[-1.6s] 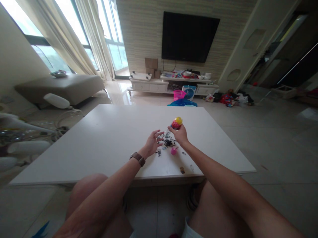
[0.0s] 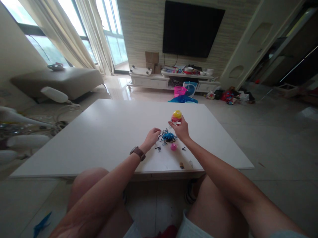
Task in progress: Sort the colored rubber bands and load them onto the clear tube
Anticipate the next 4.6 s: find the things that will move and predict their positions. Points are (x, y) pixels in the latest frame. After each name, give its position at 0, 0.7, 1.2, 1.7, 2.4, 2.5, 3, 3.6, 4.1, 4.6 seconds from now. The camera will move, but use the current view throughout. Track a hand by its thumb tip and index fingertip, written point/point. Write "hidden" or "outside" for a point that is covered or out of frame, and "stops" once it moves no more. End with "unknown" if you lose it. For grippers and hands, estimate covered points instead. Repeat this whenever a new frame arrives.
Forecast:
clear plastic bottle with colored rubber bands: (176, 118) (166, 125) (160, 129) (162, 124) (160, 123) (163, 123) (161, 124) (160, 124) (181, 116) (174, 121)
left hand: (161, 133)/(162, 132) (166, 135)/(165, 127) (162, 133)/(162, 130) (163, 132)/(162, 129) (163, 129)/(161, 126) (164, 130)/(162, 126) (161, 132)/(161, 127) (161, 130)/(160, 126) (157, 132)/(158, 122) (160, 130)/(160, 128)
right hand: (168, 122)/(173, 121) (162, 129)/(164, 125) (161, 133)/(160, 115) (166, 129)/(165, 111) (169, 128)/(170, 109) (167, 129)/(166, 111) (169, 129)/(164, 114) (167, 129)/(166, 114) (172, 121)/(176, 115) (170, 121)/(173, 120)

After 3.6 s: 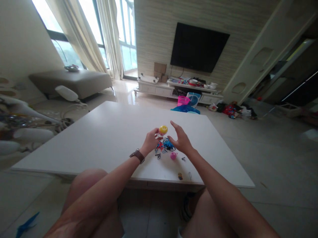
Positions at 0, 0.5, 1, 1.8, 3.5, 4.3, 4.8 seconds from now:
clear plastic bottle with colored rubber bands: (162, 132) (184, 126) (177, 130) (177, 130) (180, 128) (167, 134) (167, 134)
right hand: (169, 138)/(170, 123) (175, 130)/(180, 125) (173, 130)/(176, 129) (173, 129)/(177, 128) (172, 131)/(177, 129) (162, 138)/(166, 134) (163, 138)/(165, 134)

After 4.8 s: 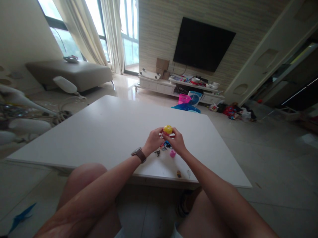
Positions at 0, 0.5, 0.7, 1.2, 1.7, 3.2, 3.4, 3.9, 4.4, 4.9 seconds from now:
clear plastic bottle with colored rubber bands: (167, 132) (163, 129) (159, 135) (164, 131) (155, 124) (154, 121) (159, 124) (152, 122) (163, 129) (173, 127)
left hand: (166, 138)/(169, 133) (165, 134)/(163, 128) (165, 136)/(165, 132) (167, 136)/(166, 129) (156, 122)/(153, 122) (157, 120)/(153, 118) (162, 124)/(158, 121) (157, 124)/(151, 114) (164, 134)/(166, 123) (159, 135)/(161, 119)
right hand: (163, 135)/(166, 131) (175, 128)/(179, 119) (165, 136)/(163, 122) (170, 134)/(177, 116) (175, 132)/(174, 122) (164, 141)/(161, 128) (163, 144)/(161, 127) (168, 139)/(166, 127) (168, 137)/(167, 121) (171, 128)/(176, 121)

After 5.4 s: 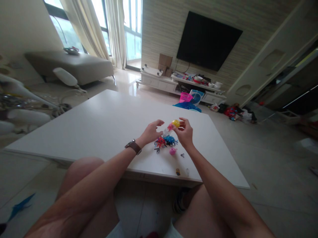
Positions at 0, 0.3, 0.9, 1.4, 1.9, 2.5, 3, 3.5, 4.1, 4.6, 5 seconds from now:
clear plastic bottle with colored rubber bands: (173, 126) (168, 129) (169, 129) (170, 130) (169, 129) (173, 127) (174, 127) (176, 126) (176, 128) (170, 128) (165, 129)
left hand: (162, 133)/(165, 124) (168, 133)/(169, 126) (169, 133)/(170, 125) (168, 134)/(171, 125) (167, 132)/(169, 124) (161, 133)/(165, 126) (170, 137)/(168, 133) (169, 137)/(169, 130) (170, 138)/(171, 134) (166, 136)/(168, 133) (165, 133)/(167, 130)
right hand: (172, 126)/(177, 120) (168, 129)/(170, 123) (169, 129)/(170, 124) (170, 129)/(171, 126) (167, 130)/(170, 123) (171, 128)/(175, 121) (173, 125)/(177, 123) (175, 125)/(178, 122) (174, 125)/(175, 121) (166, 132)/(166, 116) (168, 132)/(172, 113)

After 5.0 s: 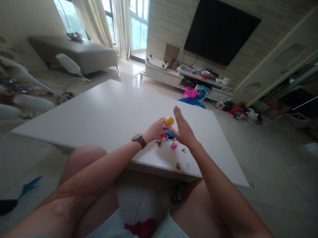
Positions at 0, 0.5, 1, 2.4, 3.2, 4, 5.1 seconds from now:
clear plastic bottle with colored rubber bands: (168, 123) (164, 114) (162, 116) (164, 121) (164, 119) (163, 116) (166, 118)
left hand: (167, 128)/(169, 124) (167, 121)/(165, 117) (166, 123)/(164, 119) stops
right hand: (171, 127)/(177, 107) (176, 124)/(180, 107) (175, 125)/(177, 110) (174, 126)/(173, 115) stops

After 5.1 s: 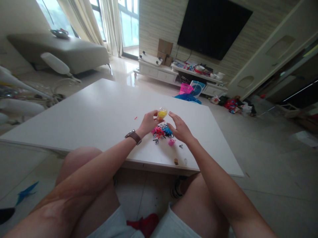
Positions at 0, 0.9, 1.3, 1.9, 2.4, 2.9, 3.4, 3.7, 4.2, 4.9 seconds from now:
clear plastic bottle with colored rubber bands: (161, 115) (173, 118) stops
right hand: (168, 124)/(167, 113) (175, 115)/(180, 111) (177, 114)/(181, 111) (178, 113)/(183, 113) (179, 113)/(183, 114) (177, 114)/(181, 115) (177, 114)/(181, 116) (178, 114)/(181, 116) (176, 115)/(179, 117) (178, 114)/(182, 117)

